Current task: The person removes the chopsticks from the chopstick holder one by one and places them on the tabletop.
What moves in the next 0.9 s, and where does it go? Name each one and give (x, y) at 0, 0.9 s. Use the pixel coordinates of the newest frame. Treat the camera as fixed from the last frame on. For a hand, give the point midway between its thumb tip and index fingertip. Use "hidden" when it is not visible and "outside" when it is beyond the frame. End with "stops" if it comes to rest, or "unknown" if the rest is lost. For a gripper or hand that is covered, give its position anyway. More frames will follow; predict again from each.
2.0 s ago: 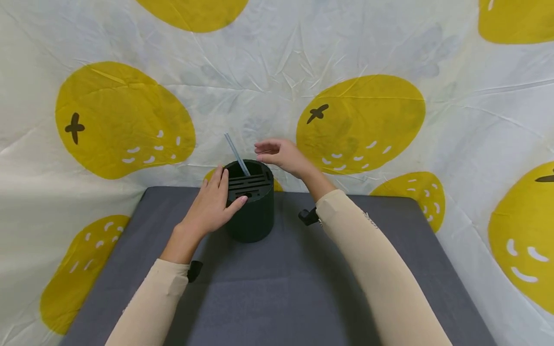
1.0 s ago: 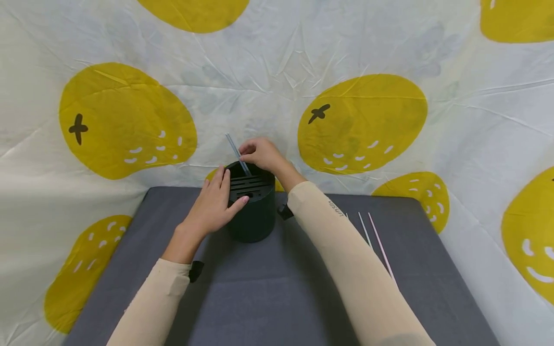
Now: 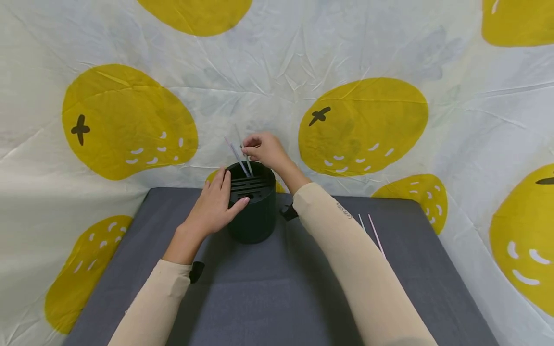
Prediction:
pale green chopstick: (244, 152) (266, 124)
right hand: (246, 149) (270, 113)

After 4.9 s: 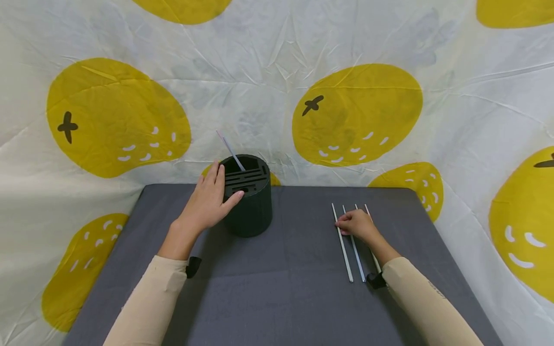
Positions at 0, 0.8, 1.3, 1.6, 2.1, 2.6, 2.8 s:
right hand: (342, 226) (345, 219) (336, 197) (322, 183) (295, 165) (265, 153) (256, 150)

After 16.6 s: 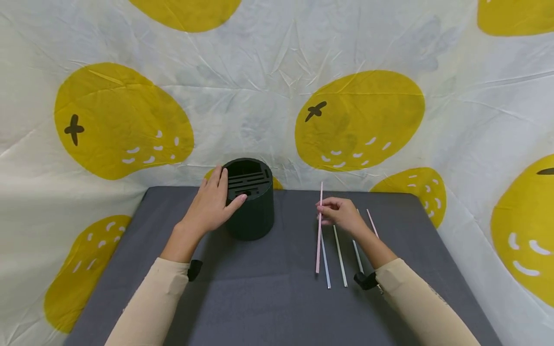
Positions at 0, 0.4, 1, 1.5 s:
pink chopstick: (319, 228) (315, 238) (310, 246) (310, 246)
right hand: (323, 209) (317, 218) (311, 227) (312, 229)

